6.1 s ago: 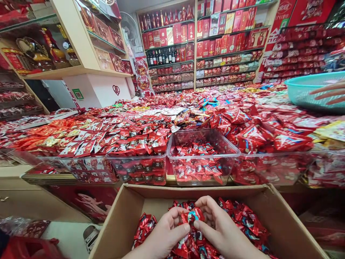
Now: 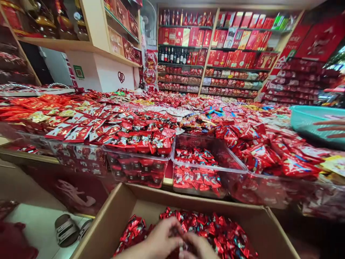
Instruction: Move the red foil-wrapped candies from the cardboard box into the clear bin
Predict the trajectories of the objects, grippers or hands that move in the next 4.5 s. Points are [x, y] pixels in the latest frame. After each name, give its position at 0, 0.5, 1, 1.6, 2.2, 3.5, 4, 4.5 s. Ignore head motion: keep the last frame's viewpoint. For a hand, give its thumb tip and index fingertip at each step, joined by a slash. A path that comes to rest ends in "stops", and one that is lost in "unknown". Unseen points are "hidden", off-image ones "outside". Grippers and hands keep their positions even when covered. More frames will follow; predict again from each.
red foil-wrapped candy: [183, 246] [188, 232] [188, 228] [186, 244] [186, 149] hidden hidden hidden
left hand: [184, 240]/[181, 234] [186, 232]/[184, 225] [187, 236]/[182, 229] [186, 232]/[182, 237] [186, 235]/[182, 240] unknown
right hand: [180, 250]/[179, 243] [191, 229]/[188, 233] [189, 235]/[189, 233] [191, 254]/[181, 234] [190, 155]/[192, 153] [182, 162]/[180, 165] [179, 145]/[177, 147] unknown

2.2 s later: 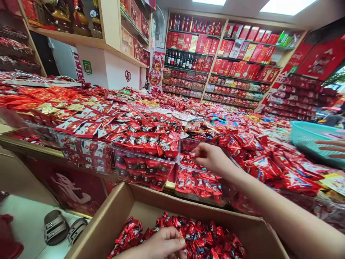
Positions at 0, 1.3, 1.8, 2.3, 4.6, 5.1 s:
right hand: [196, 160]/[198, 158] [186, 166]/[183, 168] [186, 149]/[183, 151] unknown

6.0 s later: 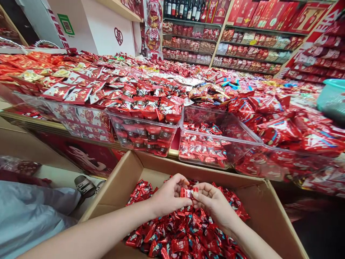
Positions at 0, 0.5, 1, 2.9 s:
left hand: [191, 202]/[189, 188] [181, 176]/[183, 178] [181, 197]/[183, 194] [164, 245]/[168, 245]
right hand: [196, 193]/[195, 191] [196, 195]/[197, 199] [195, 133]/[197, 133] [188, 242]/[183, 238]

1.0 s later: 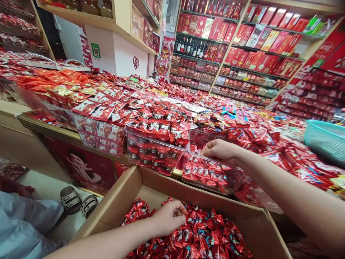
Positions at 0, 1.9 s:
left hand: [184, 220]/[186, 217] outside
right hand: [202, 155]/[203, 155] outside

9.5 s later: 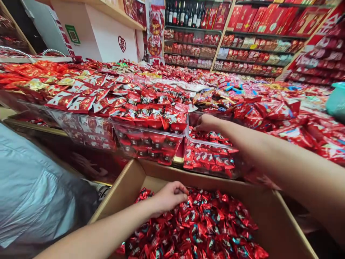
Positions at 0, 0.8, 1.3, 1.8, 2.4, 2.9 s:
red foil-wrapped candy: hidden [184, 194] [191, 193] [192, 186] [193, 193] [230, 124]
left hand: [189, 197]/[188, 194] [188, 183]/[184, 178] [191, 190]/[189, 177] [190, 185]/[191, 179] [196, 200]/[193, 188] [189, 189]/[188, 185]
right hand: [194, 131]/[199, 131] [190, 199]/[189, 196] [192, 198]/[192, 190] [196, 192]/[195, 187] [200, 189]/[199, 182] [233, 135]/[236, 132]

